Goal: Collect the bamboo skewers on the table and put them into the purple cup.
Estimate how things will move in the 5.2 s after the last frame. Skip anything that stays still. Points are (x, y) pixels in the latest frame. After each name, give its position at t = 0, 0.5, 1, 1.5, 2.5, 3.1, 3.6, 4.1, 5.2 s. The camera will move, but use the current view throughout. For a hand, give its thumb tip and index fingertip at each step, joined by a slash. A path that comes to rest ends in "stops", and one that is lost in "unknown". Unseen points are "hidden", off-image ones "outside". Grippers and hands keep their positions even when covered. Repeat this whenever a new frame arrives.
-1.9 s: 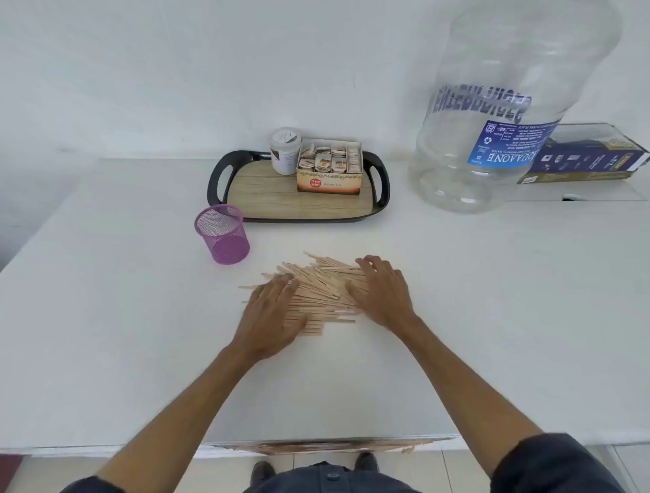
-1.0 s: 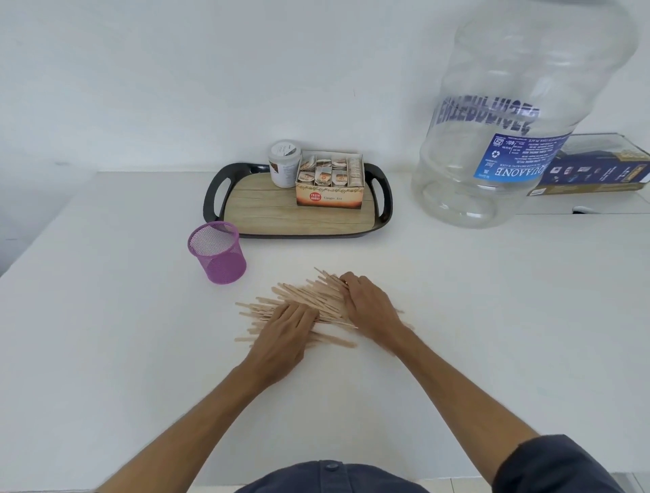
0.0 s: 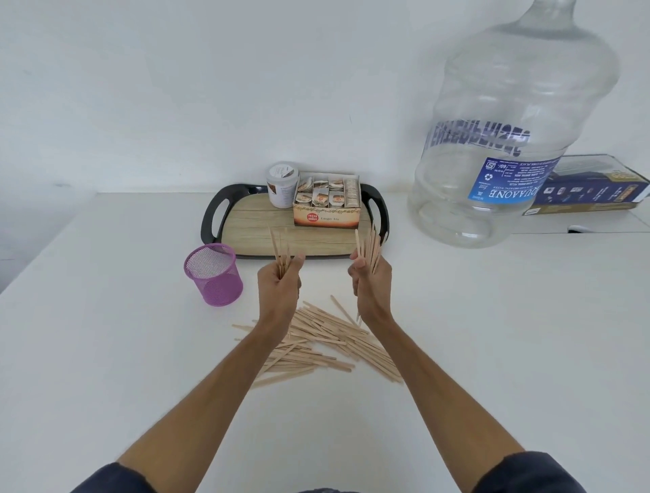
bunch of bamboo skewers: (281, 256) (289, 289) (290, 298) (297, 302) (301, 303) (303, 305) (224, 261) (186, 250) hidden
bunch of bamboo skewers: (368, 254) (360, 287) (361, 288) (358, 299) (353, 297) (345, 305) (301, 259) (233, 248) hidden
left hand: (303, 254)/(297, 280) (308, 284)/(290, 314) (306, 287)/(296, 325) (317, 290)/(311, 325) (324, 293)/(299, 320) (322, 292)/(302, 319) (220, 220)/(244, 250) (169, 216)/(202, 229) (288, 378)/(306, 335)
right hand: (355, 248)/(352, 265) (344, 277)/(356, 306) (346, 279)/(359, 308) (342, 285)/(358, 313) (337, 286)/(353, 314) (332, 294)/(349, 321) (301, 232)/(297, 254) (228, 222)/(204, 237) (312, 323)/(322, 303)

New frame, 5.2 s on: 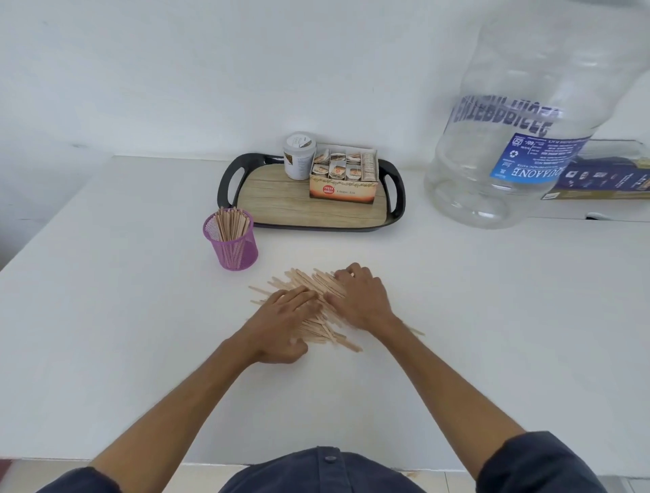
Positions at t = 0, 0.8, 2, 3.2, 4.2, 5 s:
bunch of bamboo skewers: (300, 310) (299, 306) (298, 238) (305, 250) (314, 250) (311, 255)
bunch of bamboo skewers: (330, 285) (332, 268) (374, 240) (375, 240) (370, 236) (363, 262)
left hand: (302, 340)/(320, 302) (313, 303)/(317, 300) (316, 232)/(304, 263) (324, 219)/(323, 252) (333, 235)/(319, 258) (329, 233)/(323, 262)
right hand: (326, 291)/(336, 273) (335, 266)/(337, 273) (356, 230)/(367, 259) (359, 226)/(369, 255) (354, 234)/(366, 254) (350, 248)/(357, 281)

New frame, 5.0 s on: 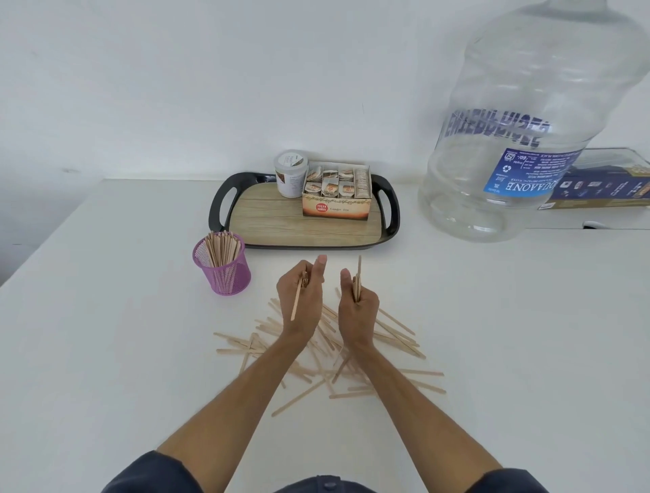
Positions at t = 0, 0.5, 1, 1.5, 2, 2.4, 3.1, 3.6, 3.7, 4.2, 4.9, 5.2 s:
bunch of bamboo skewers: (304, 281) (307, 289) (308, 300) (307, 301) (310, 291) (306, 292) (298, 286) (279, 282) (285, 290) (289, 303) (195, 231) (189, 222)
bunch of bamboo skewers: (357, 286) (356, 296) (353, 297) (355, 296) (358, 294) (356, 293) (360, 277) (346, 267) (346, 266) (346, 261) (244, 221) (237, 229)
left hand: (321, 257)/(317, 287) (322, 267)/(323, 274) (325, 282)/(316, 264) (324, 285)/(324, 291) (338, 274)/(323, 299) (319, 266)/(331, 299) (306, 253)/(322, 286) (279, 225)/(288, 250) (287, 232)/(293, 258) (284, 230)/(305, 260) (155, 153)/(189, 185) (142, 140)/(178, 173)
right hand: (344, 271)/(352, 306) (344, 276)/(354, 310) (342, 278)/(351, 308) (345, 279)/(352, 309) (347, 278)/(356, 310) (344, 279)/(354, 310) (346, 262)/(353, 296) (336, 243)/(338, 271) (336, 245)/(338, 275) (330, 243)/(334, 276) (247, 189)/(238, 215) (237, 195)/(229, 221)

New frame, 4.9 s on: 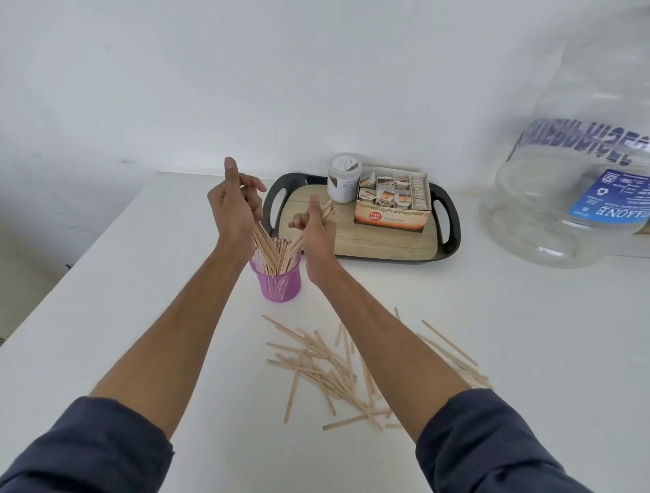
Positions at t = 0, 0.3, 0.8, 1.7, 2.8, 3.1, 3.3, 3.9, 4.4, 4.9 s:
purple mesh cup: (277, 274) (277, 274) (277, 274) (279, 276) (309, 280) stops
bunch of bamboo skewers: (308, 232) (298, 238) (286, 251) hidden hidden hidden hidden hidden hidden hidden
bunch of bamboo skewers: hidden hidden hidden hidden (303, 359) (303, 359) (303, 361) (325, 360) stops
bunch of bamboo skewers: hidden hidden hidden hidden hidden hidden hidden (420, 356) (381, 341) (370, 341)
left hand: (229, 159)/(261, 193) (217, 145)/(250, 180) (260, 193)/(277, 223) (250, 231)/(267, 263) (265, 303)/(258, 292) (292, 336)/(287, 308) (305, 378)/(304, 322) (325, 376)/(335, 366) (336, 378)/(343, 370) (339, 371)/(337, 373)
right hand: (312, 198)/(303, 226) (300, 203)/(292, 231) (280, 213)/(272, 239) (260, 284)/(291, 241) (294, 297)/(323, 262) (304, 308)/(342, 260) (383, 313)/(393, 292) (434, 358)/(429, 346) (360, 345)/(390, 326) (359, 341)/(376, 326)

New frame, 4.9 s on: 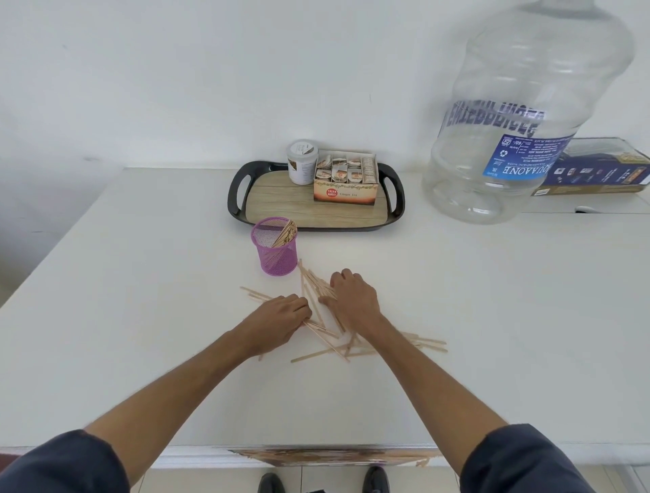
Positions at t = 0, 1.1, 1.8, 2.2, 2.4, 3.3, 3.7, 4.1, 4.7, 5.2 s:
bunch of bamboo skewers: (295, 314) (309, 250) (313, 225) (322, 237) (325, 234) (326, 271) (326, 276) stops
bunch of bamboo skewers: (330, 293) (359, 253) (387, 231) (378, 248) (382, 238) (368, 268) (374, 272) (378, 270) (376, 272) (368, 277)
left hand: (302, 316)/(302, 320) (299, 262)/(308, 266) (330, 223)/(319, 249) (339, 225)/(325, 252) (342, 222)/(328, 248) (346, 259)/(328, 276) (340, 260)/(331, 291) (340, 255)/(332, 288) (345, 258)/(334, 290) (341, 262)/(349, 292)
right hand: (319, 293)/(335, 281) (362, 257)/(353, 257) (371, 225)/(382, 254) (366, 246)/(375, 270) (373, 226)/(380, 252) (356, 256)/(370, 281) (361, 255)/(372, 284) (369, 249)/(379, 278) (362, 256)/(377, 283) (354, 265)/(370, 291)

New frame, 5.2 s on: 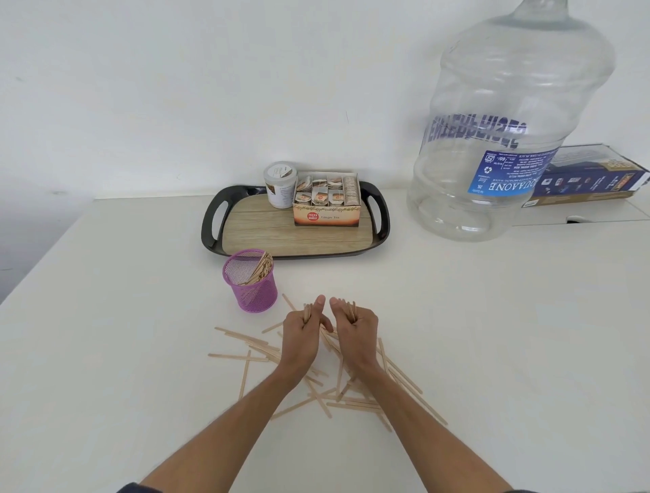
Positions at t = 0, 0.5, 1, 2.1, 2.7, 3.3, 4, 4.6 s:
bunch of bamboo skewers: (308, 312) (244, 267) (224, 247) hidden hidden hidden hidden hidden
bunch of bamboo skewers: (351, 312) (316, 269) (267, 256) hidden hidden hidden hidden hidden
bunch of bamboo skewers: (328, 373) (328, 373) (328, 373) (328, 373) (323, 363) (338, 356) (337, 357) (335, 349)
left hand: (321, 297)/(331, 330) (242, 240)/(273, 258) (231, 217)/(250, 235) (260, 367)/(258, 328) (282, 359)/(289, 347) (317, 346)/(329, 321) (318, 341)/(324, 331) (297, 344)/(307, 339)
right hand: (336, 300)/(354, 329) (330, 235)/(304, 261) (268, 224)/(251, 230) (359, 353)/(369, 327) (358, 365)/(356, 343) (352, 358)/(365, 335) (353, 358)/(357, 342) (380, 377)/(371, 364)

